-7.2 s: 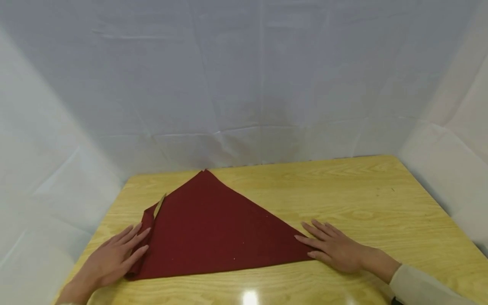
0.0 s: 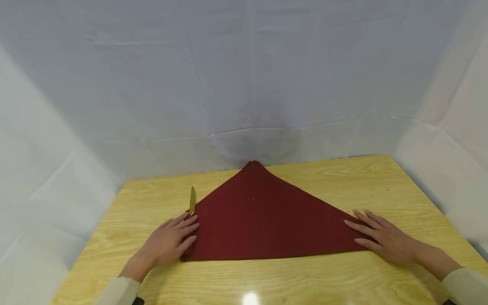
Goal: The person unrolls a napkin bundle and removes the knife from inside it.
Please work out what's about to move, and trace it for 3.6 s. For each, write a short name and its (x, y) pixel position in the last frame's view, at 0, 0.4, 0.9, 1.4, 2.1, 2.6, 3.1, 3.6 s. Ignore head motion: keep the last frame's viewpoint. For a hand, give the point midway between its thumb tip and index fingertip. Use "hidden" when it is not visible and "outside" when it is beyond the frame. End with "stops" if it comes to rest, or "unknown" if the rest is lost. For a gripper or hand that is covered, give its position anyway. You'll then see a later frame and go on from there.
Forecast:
gold table knife: (192, 208) (191, 209) (191, 209) (190, 210) (183, 212) (177, 214) stops
left hand: (194, 228) (189, 228) (191, 227) (203, 229) (191, 230) (179, 233) unknown

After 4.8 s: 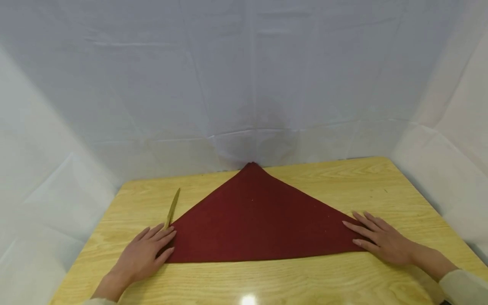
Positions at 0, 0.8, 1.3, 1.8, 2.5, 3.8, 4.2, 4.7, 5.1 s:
gold table knife: (170, 216) (160, 219) stops
left hand: (172, 238) (158, 240) (160, 241) (162, 244) (153, 248) (148, 246) (146, 247) (145, 244) (149, 246)

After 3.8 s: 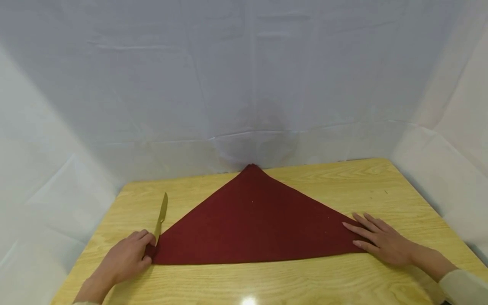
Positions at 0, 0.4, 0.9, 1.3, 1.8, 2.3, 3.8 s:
gold table knife: (161, 220) (161, 221) (160, 220) (160, 220) (160, 219) (150, 223) (130, 237)
left hand: (149, 248) (148, 249) (147, 246) (150, 248) (158, 243) (151, 243) (135, 255)

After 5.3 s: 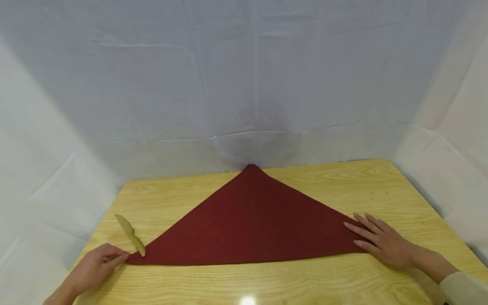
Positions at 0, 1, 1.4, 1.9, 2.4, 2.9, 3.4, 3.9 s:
gold table knife: (131, 235) (131, 235) (131, 235) (131, 235) (131, 235) (131, 232) (151, 221) (154, 219)
left hand: (127, 254) (126, 251) (127, 246) (131, 230) (132, 237) (134, 239) (145, 229) (146, 235)

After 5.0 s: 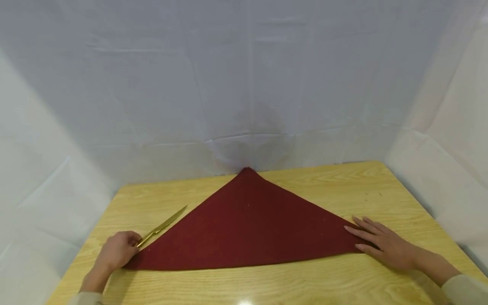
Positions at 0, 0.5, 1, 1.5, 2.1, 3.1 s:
gold table knife: (158, 230) (155, 225) (166, 206) (172, 204) stops
left hand: (138, 241) (137, 237) (150, 219) (157, 216) stops

